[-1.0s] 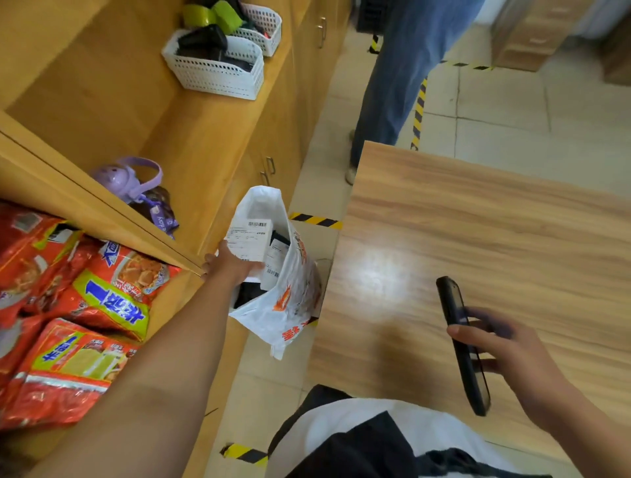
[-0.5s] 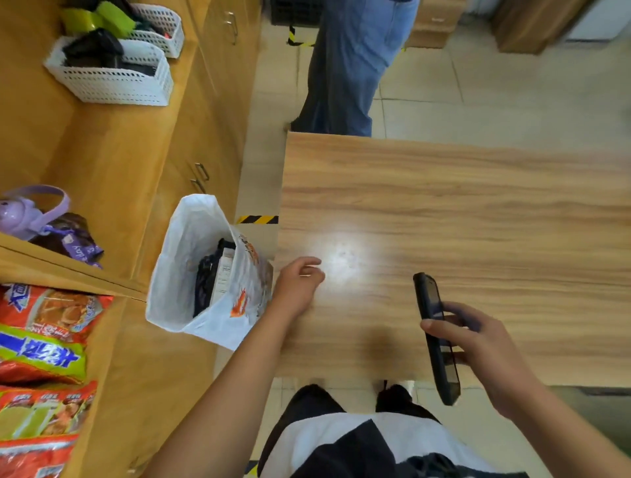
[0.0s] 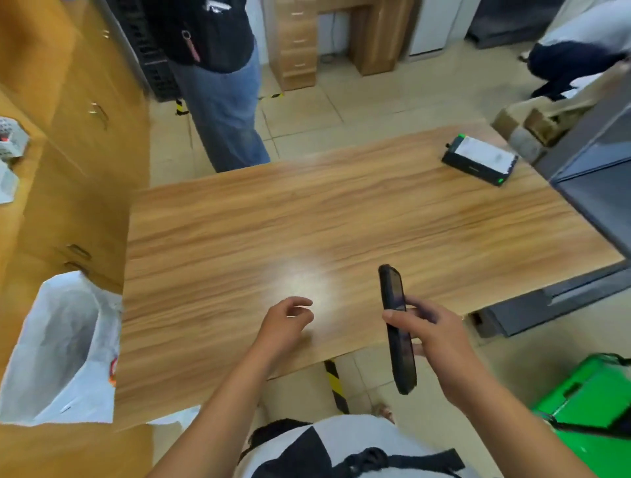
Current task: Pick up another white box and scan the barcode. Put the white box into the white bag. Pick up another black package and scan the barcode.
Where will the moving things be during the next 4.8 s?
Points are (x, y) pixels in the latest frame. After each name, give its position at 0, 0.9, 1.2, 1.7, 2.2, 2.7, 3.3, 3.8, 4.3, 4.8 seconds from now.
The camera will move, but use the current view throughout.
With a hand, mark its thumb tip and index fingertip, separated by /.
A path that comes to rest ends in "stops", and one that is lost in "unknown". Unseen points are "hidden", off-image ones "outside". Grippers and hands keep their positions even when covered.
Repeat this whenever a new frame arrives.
black handheld barcode scanner: (397, 328) outside outside (629, 225) (579, 246) (541, 274) (526, 261) (507, 268) (506, 280) (445, 240)
black package with white label and green corner: (480, 160) (480, 160) (483, 155) (479, 176) (409, 257) (400, 273) (398, 272) (389, 272) (392, 270) (368, 259)
left hand: (309, 314)/(314, 304) (479, 190)/(474, 169) (476, 173)/(494, 144) (469, 191)/(490, 164) (398, 272)/(420, 238) (411, 318)/(378, 303) (397, 307)/(375, 289) (391, 306)/(362, 286) (394, 290)/(356, 268) (386, 286)/(339, 255)
right hand: (385, 317)/(390, 296) outside outside (623, 212)/(615, 217) (567, 234)/(559, 228) (527, 270)/(519, 261) (511, 279)/(508, 262) (484, 289)/(493, 266) (483, 287)/(484, 273) (432, 231)/(425, 229)

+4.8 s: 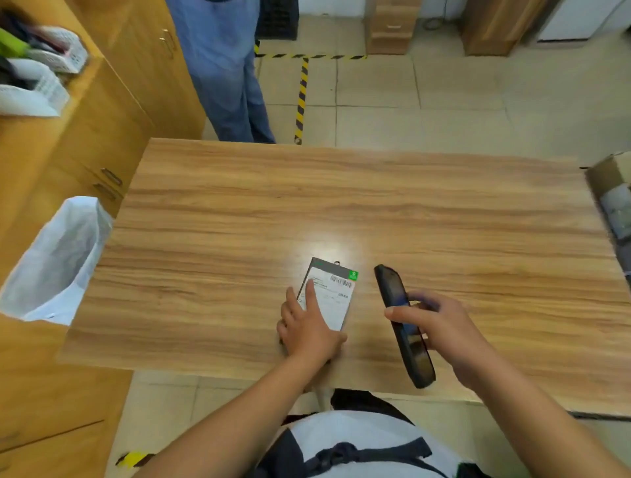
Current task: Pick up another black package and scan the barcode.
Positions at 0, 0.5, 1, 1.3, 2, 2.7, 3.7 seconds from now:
black handheld barcode scanner: (404, 325) (263, 282) (87, 265) (82, 265) (166, 269) (469, 329) (567, 348)
black package with white label and green corner: (326, 301) (154, 285) (0, 246) outside outside hidden hidden
left hand: (344, 331)/(306, 279) (179, 312)/(130, 283) (38, 259)/(0, 246) (23, 250)/outside (139, 253)/(143, 242) (366, 290)/(368, 283) (373, 314)/(376, 286)
right hand: (387, 312)/(393, 298) (238, 278)/(251, 263) (58, 260)/(96, 248) (49, 258)/(103, 246) (135, 262)/(182, 247) (452, 313)/(467, 306) (544, 345)/(585, 334)

